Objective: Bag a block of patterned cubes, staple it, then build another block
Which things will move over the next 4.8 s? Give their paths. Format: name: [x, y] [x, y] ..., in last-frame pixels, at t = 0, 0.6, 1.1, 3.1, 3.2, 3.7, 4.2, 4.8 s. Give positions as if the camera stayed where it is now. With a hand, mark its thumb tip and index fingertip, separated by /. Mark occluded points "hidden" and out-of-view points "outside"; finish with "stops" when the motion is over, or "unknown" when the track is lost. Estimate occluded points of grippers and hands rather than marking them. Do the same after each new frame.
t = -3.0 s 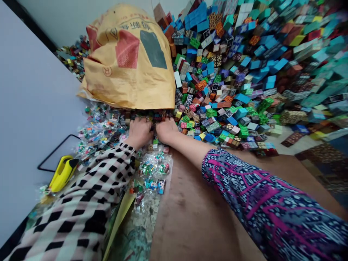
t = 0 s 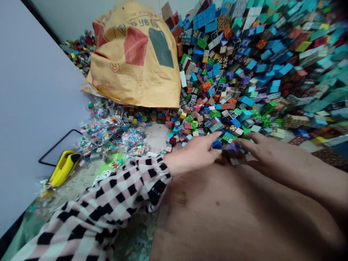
handful of mixed cubes: hidden [153, 115] [154, 119] [168, 134] [182, 136] [187, 127] [191, 128] hidden
left hand: [218, 148]/[219, 133] [148, 123]/[147, 118] [152, 121]/[150, 119] [171, 142]/[174, 131] [184, 147]/[186, 131] [178, 137]/[169, 113] [193, 133]/[197, 118] [223, 177]/[222, 147]
right hand: [252, 152]/[235, 146] [164, 126]/[159, 123] [158, 126]/[160, 121] [174, 140]/[170, 134] [187, 145]/[183, 137] [197, 139]/[190, 111] [193, 136]/[187, 119] [231, 176]/[218, 156]

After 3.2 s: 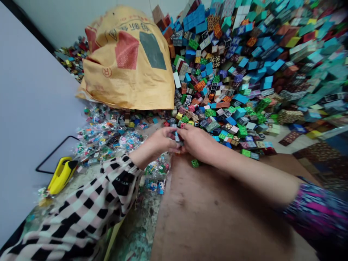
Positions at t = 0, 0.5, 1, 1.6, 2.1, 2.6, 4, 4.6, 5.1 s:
two-row block of patterned cubes: hidden hidden hidden hidden hidden [232, 199] [234, 232] [235, 227] [228, 224]
handful of mixed cubes: [178, 138] [183, 128] [187, 128] hidden hidden hidden hidden hidden hidden
left hand: [180, 148]/[181, 132] [174, 139]/[165, 114] [189, 134]/[192, 119] [220, 176]/[218, 146] [222, 165]/[213, 142] [235, 204]/[232, 170] [232, 251]/[229, 207] [218, 237]/[221, 211] [213, 238]/[217, 204]
right hand: [184, 146]/[179, 138] [193, 140]/[184, 112] [189, 137]/[183, 120] [227, 175]/[215, 155] [216, 173]/[219, 142] [235, 217]/[229, 172] outside/[250, 226] [275, 255]/[260, 227] [253, 251]/[240, 216]

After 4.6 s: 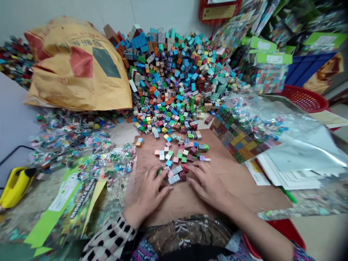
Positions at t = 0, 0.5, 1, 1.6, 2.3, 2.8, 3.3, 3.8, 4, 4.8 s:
two-row block of patterned cubes: [175, 175] [171, 175] [171, 180] [174, 183] [173, 182] [173, 182] [174, 183] [175, 183] [177, 183] [174, 182]
light blue cube: hidden [168, 163] [168, 163] [168, 163] [168, 163] [168, 163] [168, 163] [172, 162] [172, 162] [169, 178]
left hand: [168, 186]/[168, 170] [164, 186]/[166, 167] [161, 188]/[171, 170] [175, 196]/[174, 172] [165, 188]/[168, 177] [164, 189]/[170, 176] [165, 169]/[167, 164] [172, 168]/[171, 164] [171, 166]/[172, 165] [168, 193]/[170, 173]
right hand: [191, 178]/[185, 168] [183, 183]/[177, 167] [174, 187]/[171, 171] [185, 187]/[176, 173] [181, 186]/[177, 174] [179, 185]/[178, 177] [180, 187]/[178, 177] [179, 186]/[175, 173] [180, 186]/[176, 173] [181, 183]/[179, 173]

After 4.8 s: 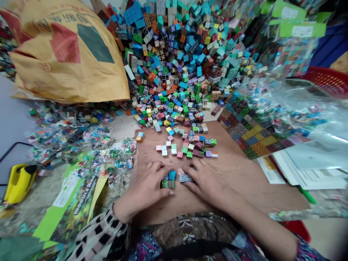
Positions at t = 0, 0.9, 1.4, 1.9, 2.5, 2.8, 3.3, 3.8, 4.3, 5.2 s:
two-row block of patterned cubes: [177, 179] [182, 177] [184, 177] [186, 177] [186, 182] [187, 181] [187, 183] [188, 181] stops
tan striped cube: [218, 170] [210, 176] [206, 178] [204, 180] [203, 186] [203, 185] [203, 187] [202, 184] stops
purple patterned cube: [208, 154] [208, 154] [208, 154] [208, 154] [210, 153] [208, 163] [205, 169] [201, 176] stops
green patterned cube: hidden hidden hidden hidden hidden hidden hidden hidden [205, 162] [205, 190]
dark maroon cubes: hidden hidden hidden [199, 153] [199, 153] [199, 153] [199, 153] [198, 152] [215, 161] [214, 183]
left hand: [171, 191]/[173, 170] [177, 189]/[177, 167] [177, 184]/[179, 171] [175, 183]/[179, 170] [176, 190]/[176, 170] [175, 186]/[177, 172] stops
right hand: [185, 181]/[183, 170] [205, 173]/[199, 154] [208, 181]/[205, 181] [205, 184]/[198, 176] [210, 165]/[208, 155] [211, 165]/[210, 166] [198, 193]/[195, 175] [203, 161]/[200, 153] [213, 163]/[212, 161] [215, 187]/[213, 182]

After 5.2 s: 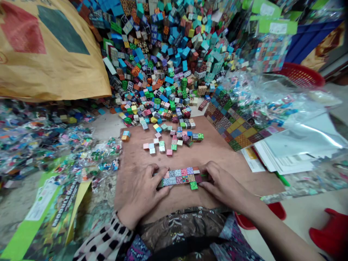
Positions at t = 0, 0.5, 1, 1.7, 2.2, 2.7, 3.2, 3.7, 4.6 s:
two-row block of patterned cubes: [178, 177] [178, 177] [179, 176] [182, 176] [181, 177] [177, 181] [179, 181] [178, 181] [174, 182]
green patterned cube: [194, 186] [194, 186] [193, 185] [203, 168] [203, 173] [202, 175] [202, 175] [201, 174] hidden
left hand: [166, 184]/[167, 169] [167, 185]/[167, 169] [166, 184]/[167, 168] [167, 185]/[167, 169] [166, 187]/[165, 168] [159, 194]/[157, 168] [161, 190]/[162, 171] [162, 189]/[161, 172] [152, 180]/[157, 170]
right hand: [203, 181]/[200, 176] [207, 189]/[196, 176] [194, 188]/[193, 187] [207, 168]/[203, 167] [200, 184]/[193, 166] [200, 190]/[193, 166] [209, 186]/[202, 174] [208, 185]/[199, 184] [190, 186]/[184, 188]

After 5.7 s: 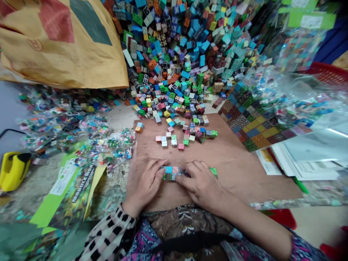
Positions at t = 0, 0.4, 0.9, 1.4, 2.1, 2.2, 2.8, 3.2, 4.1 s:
two-row block of patterned cubes: [183, 174] [183, 173] [186, 172] [193, 175] [187, 175] [187, 175] [187, 175] [197, 174] [192, 175]
yellow patterned cube piece: hidden hidden hidden hidden [185, 156] [178, 160] [167, 159] [182, 163] [184, 160]
blue and green cube pair: [211, 133] [211, 133] [211, 133] [210, 133] [194, 151] [187, 155] [225, 165] [221, 175] [219, 176]
left hand: [162, 170]/[168, 161] [159, 167]/[166, 160] [159, 166]/[166, 160] [166, 172]/[172, 169] [166, 166]/[166, 154] [173, 172]/[170, 152] [171, 166]/[170, 151] [183, 166]/[192, 156] [167, 182]/[170, 166]
right hand: [182, 181]/[178, 181] [176, 182]/[169, 178] [173, 182]/[168, 178] [211, 137]/[208, 131] [190, 157]/[192, 152] [183, 162]/[185, 157] [223, 166]/[224, 156] [222, 182]/[214, 165] [213, 181]/[209, 173]

